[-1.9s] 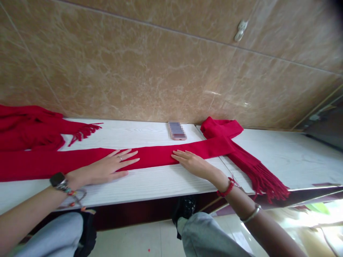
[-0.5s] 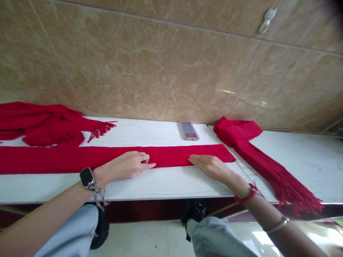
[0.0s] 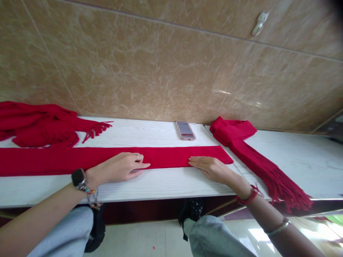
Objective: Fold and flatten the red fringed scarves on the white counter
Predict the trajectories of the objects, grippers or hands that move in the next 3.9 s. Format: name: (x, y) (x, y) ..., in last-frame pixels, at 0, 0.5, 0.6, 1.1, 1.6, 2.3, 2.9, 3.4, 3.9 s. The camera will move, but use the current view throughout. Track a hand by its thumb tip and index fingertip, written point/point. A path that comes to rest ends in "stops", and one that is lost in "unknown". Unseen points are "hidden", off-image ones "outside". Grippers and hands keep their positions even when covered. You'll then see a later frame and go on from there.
red fringed scarf: (115, 158) (123, 158) (125, 157) (137, 156) (140, 155) (138, 155) (138, 156) (137, 157) (133, 157)
left hand: (143, 170)/(150, 167) (181, 167)/(183, 162) (187, 166)/(188, 162) (197, 160)/(200, 160) (201, 163)/(200, 165) (197, 162)/(200, 163) (199, 160)/(200, 161) (200, 168)/(200, 169) (197, 171)/(204, 163)
right hand: (200, 166)/(188, 164) (216, 163)/(205, 159) (218, 162)/(207, 159) (227, 159)/(217, 157) (229, 159)/(223, 160) (227, 161)/(220, 161) (231, 158)/(223, 157) (232, 163)/(225, 164) (219, 152)/(219, 142)

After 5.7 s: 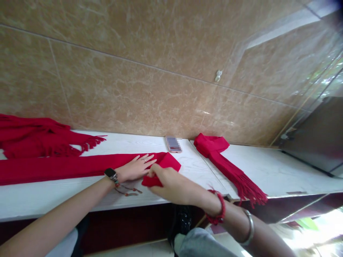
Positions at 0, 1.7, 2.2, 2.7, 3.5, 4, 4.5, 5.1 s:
red fringed scarf: (96, 165) (137, 159) (145, 154) (140, 155) (145, 154) (142, 153) (136, 154) (136, 155)
right hand: (152, 188)/(151, 179) (174, 157)/(171, 151) (175, 165)/(173, 166) (175, 164)/(174, 166) (184, 169)/(177, 170) (170, 165)/(162, 166) (181, 151)/(182, 150) (181, 150)/(181, 148)

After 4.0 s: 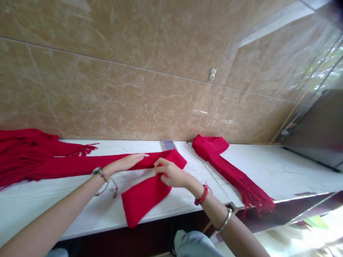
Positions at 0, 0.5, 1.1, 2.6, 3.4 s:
right hand: (166, 174)/(156, 176) (178, 156)/(180, 154) (178, 154)/(178, 152) (173, 157)/(179, 149) (136, 173)/(137, 160)

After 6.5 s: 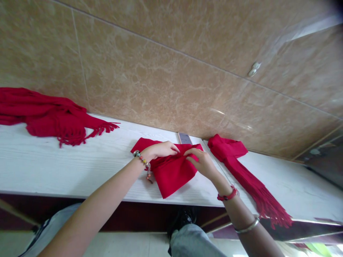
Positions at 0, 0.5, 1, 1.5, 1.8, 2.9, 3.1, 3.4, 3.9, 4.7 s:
red fringed scarf: (170, 168) (171, 164) (169, 161) (171, 160) (181, 166) (161, 160) (151, 160) (149, 161) stops
left hand: (178, 156)/(181, 158) (181, 159)/(176, 159) (176, 155)/(170, 155) (175, 150)/(170, 152) (174, 151)/(171, 153) (135, 137)/(135, 133) unknown
right hand: (187, 157)/(183, 157) (179, 147)/(179, 146) (177, 176)/(180, 164) (180, 171)/(180, 164) (205, 184)/(199, 177) (189, 142)/(189, 136) (176, 143)/(177, 135) (150, 151)/(147, 142) (144, 162)/(140, 153) (152, 166)/(153, 153)

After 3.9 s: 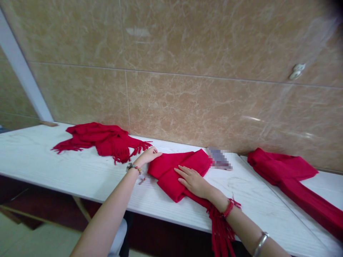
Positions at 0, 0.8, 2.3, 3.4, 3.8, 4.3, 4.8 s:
red fringed scarf: (181, 178) (182, 178) (197, 180) (195, 174) (196, 175) (192, 184) (191, 187)
left hand: (161, 155)/(158, 154) (172, 161)/(175, 161) (176, 157)/(175, 157) (171, 160)/(169, 161) (179, 165)/(179, 157) (181, 167)/(179, 166) (184, 175)/(178, 157)
right hand: (179, 179)/(174, 169) (188, 184)/(186, 169) (211, 176)/(206, 165) (207, 153)/(207, 149) (200, 168)/(202, 169) (201, 207)/(192, 192) (211, 159)/(214, 154)

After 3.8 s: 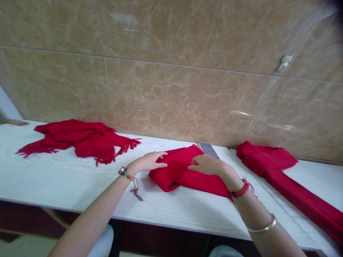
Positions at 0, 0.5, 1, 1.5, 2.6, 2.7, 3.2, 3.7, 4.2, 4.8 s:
red fringed scarf: (185, 173) (181, 183) (181, 185) (170, 179) (163, 175) (165, 175) (166, 175) (161, 170) (165, 177) (165, 178)
left hand: (167, 164)/(168, 155) (170, 166)/(168, 164) (172, 175)/(166, 155) (156, 177)/(172, 173) (150, 156)/(147, 146) (148, 160)/(149, 149) (156, 165)/(154, 154) (153, 140)/(153, 137) (154, 147)/(157, 147) (157, 146)/(157, 145)
right hand: (189, 165)/(192, 166) (189, 209)/(180, 192) (200, 155)/(203, 150) (196, 150)/(198, 144) (168, 159)/(168, 150) (168, 161)/(166, 153) (165, 163)/(162, 156) (190, 148)/(195, 142) (177, 155)/(173, 147) (169, 169)/(163, 160)

